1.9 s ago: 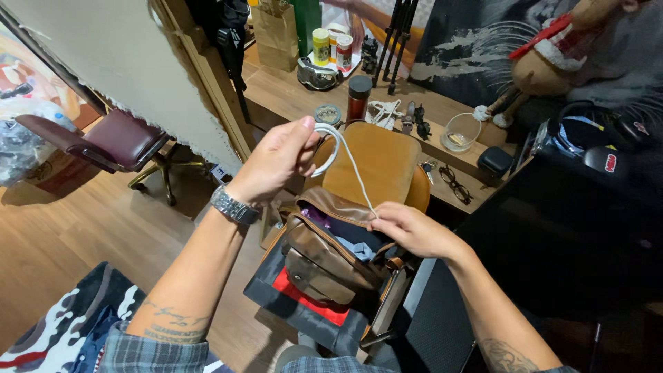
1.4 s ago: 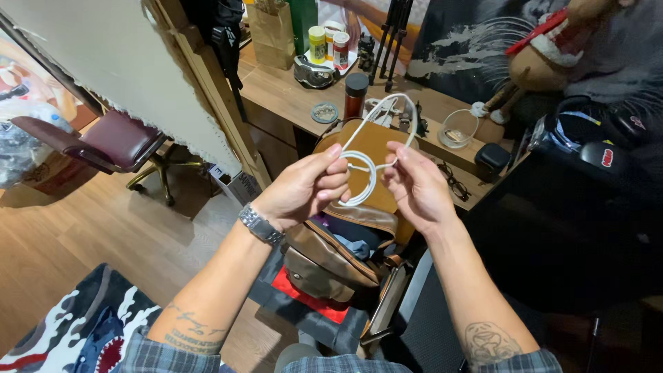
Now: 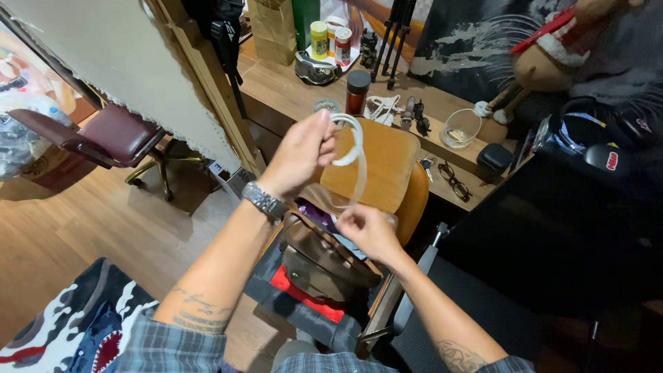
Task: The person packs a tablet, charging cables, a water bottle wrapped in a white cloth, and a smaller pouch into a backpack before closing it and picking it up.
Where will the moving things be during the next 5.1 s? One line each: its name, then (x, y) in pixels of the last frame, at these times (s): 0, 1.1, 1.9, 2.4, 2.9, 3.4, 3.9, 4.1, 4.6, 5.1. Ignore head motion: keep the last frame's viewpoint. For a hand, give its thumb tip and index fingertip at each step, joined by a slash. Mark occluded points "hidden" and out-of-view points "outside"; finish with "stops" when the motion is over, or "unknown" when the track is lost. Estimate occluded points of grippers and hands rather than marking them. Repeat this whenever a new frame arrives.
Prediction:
white charging cable: (346, 141) (347, 179) (353, 191) (345, 193) (335, 178) (346, 179) (347, 191) (347, 195) (323, 175) (292, 170)
left hand: (325, 113)/(330, 138) (344, 157)/(355, 176) (340, 157)/(329, 187) (344, 163)/(336, 190) (328, 153)/(336, 176) (324, 166)/(339, 190) (324, 177)/(333, 193) (328, 184)/(336, 193) (318, 191)/(319, 186) (269, 221)/(270, 219)
right hand: (333, 231)/(333, 228) (342, 179)/(342, 165) (351, 196)/(348, 181) (365, 168)/(349, 187) (335, 224)/(336, 215) (351, 190)/(349, 180) (353, 198)/(350, 188) (352, 204)/(347, 199) (322, 182)/(324, 171) (293, 175)/(294, 165)

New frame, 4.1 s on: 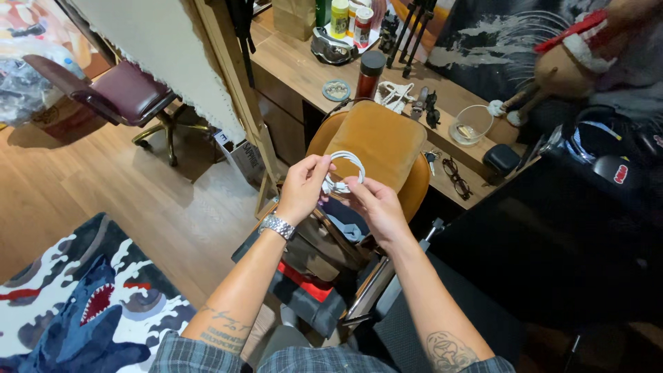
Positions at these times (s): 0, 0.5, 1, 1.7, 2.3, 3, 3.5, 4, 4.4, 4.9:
white charging cable: (344, 172) (324, 150) (295, 146) (271, 172) (285, 203) hidden hidden hidden hidden hidden
brown leather backpack: (329, 230) (329, 230) (329, 230) (314, 232) (317, 228) (317, 227) (313, 206) (338, 209) stops
left hand: (326, 158)/(334, 169) (316, 166)/(319, 162) (268, 195)/(269, 193) (281, 201)/(279, 202) (283, 213)/(280, 213) (280, 209)/(282, 210) (271, 170)/(273, 187) (311, 164)/(309, 172) (341, 146)/(340, 140) (340, 164)/(335, 151)
right hand: (348, 182)/(344, 177) (321, 157)/(325, 147) (296, 151)/(299, 141) (274, 175)/(273, 171) (291, 197)/(288, 201) (302, 209)/(299, 211) (320, 133)/(320, 127) (448, 185)/(461, 180) (448, 177)/(465, 171) (437, 165)/(437, 166)

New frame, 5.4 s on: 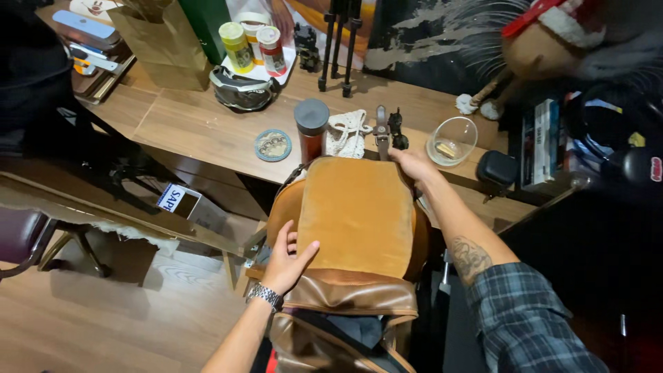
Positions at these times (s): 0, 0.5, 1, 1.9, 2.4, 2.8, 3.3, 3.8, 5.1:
white crocheted bottle sleeve: (347, 134) (340, 132) (354, 110) (271, 195) (227, 234) (252, 223) (248, 232) (229, 250) (260, 266)
red water bottle with dark lid: (312, 131) (312, 131) (312, 131) (312, 131) (308, 131) (282, 109) (294, 140) (313, 158) (318, 171)
left hand: (315, 246)/(287, 224) (289, 227)/(284, 220) (316, 140)/(313, 129) (245, 204)/(256, 187) (212, 229)/(230, 208) (242, 217)/(251, 192) (247, 223)/(251, 203) (248, 229)/(261, 214) (306, 259)/(302, 203)
right hand: (385, 152)/(385, 158) (342, 132)/(341, 116) (373, 79)/(379, 72) (286, 122)/(290, 129) (302, 130)/(304, 88) (296, 61)/(307, 19) (325, 99)/(333, 59) (346, 122)/(354, 86) (325, 135)/(322, 96)

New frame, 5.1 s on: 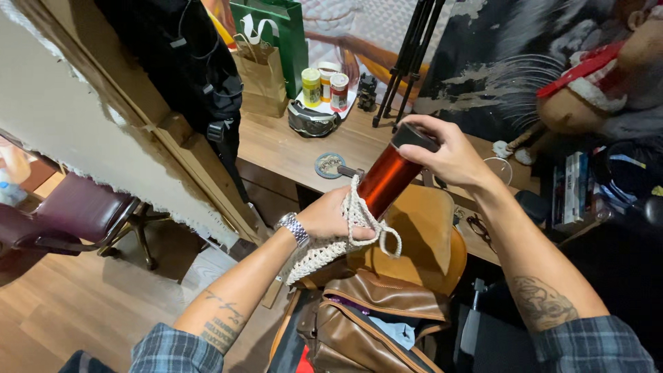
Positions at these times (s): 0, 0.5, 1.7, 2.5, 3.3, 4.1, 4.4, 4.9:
white crocheted bottle sleeve: (334, 247) (345, 218) (355, 146) (396, 150) (399, 143) stops
red water bottle with dark lid: (388, 178) (364, 177) (354, 151) (396, 150) (399, 141) stops
small black pouch: (532, 205) (532, 205) (532, 205) (532, 205) (532, 205) (525, 192) (471, 229) (339, 310)
left hand: (376, 240)/(370, 203) (386, 205)/(368, 163) (357, 148)/(332, 111) (323, 209)/(318, 205) (411, 240)/(410, 239) (371, 363)/(378, 318) (337, 352)/(339, 350) (331, 368)/(338, 363)
right hand: (401, 151)/(400, 125) (356, 173)/(356, 142) (348, 150)/(365, 123) (398, 142)/(413, 124) (503, 234)/(520, 223) (504, 193)/(544, 186) (468, 225)/(467, 200) (336, 316)/(333, 295)

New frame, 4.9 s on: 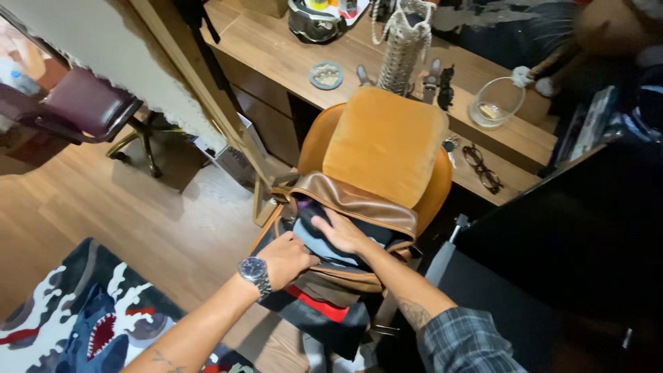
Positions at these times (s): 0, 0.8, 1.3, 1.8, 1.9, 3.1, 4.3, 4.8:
left hand: (298, 269)/(307, 267) (329, 214)/(329, 216) (331, 229)/(338, 217) (319, 218)/(314, 223) (313, 215)/(298, 217) (518, 304)/(515, 285) (372, 212)/(369, 224) (312, 173)/(317, 185)
right hand: (309, 221)/(313, 206) (320, 220)/(322, 224) (350, 219)/(357, 233) (374, 245)/(371, 247) (380, 239)/(380, 251) (558, 332)/(548, 335) (455, 177)/(455, 174) (448, 102)/(462, 101)

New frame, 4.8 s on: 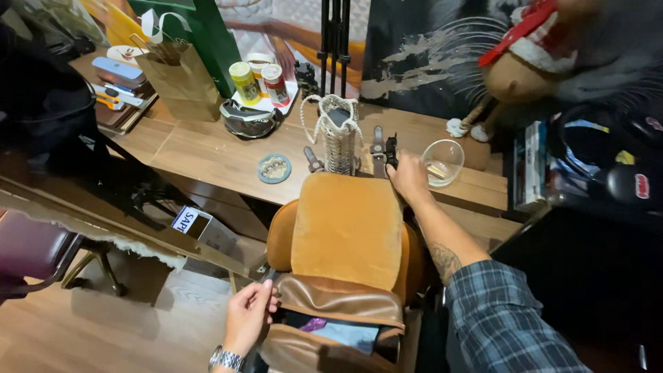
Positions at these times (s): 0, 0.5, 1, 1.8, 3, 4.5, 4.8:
brown leather backpack: (334, 321) (337, 314) (339, 329) (333, 333) (340, 340) (331, 342) (331, 330)
left hand: (270, 286)/(278, 295) (306, 268)/(293, 252) (304, 279)/(299, 257) (275, 334)/(273, 335) (275, 306)/(254, 321) (283, 313)/(283, 300) (273, 315)/(273, 301)
right hand: (389, 166)/(401, 162) (374, 168)/(389, 162) (394, 224)/(398, 206) (402, 289)/(385, 289) outside (311, 297)/(310, 290) (380, 300)/(377, 297)

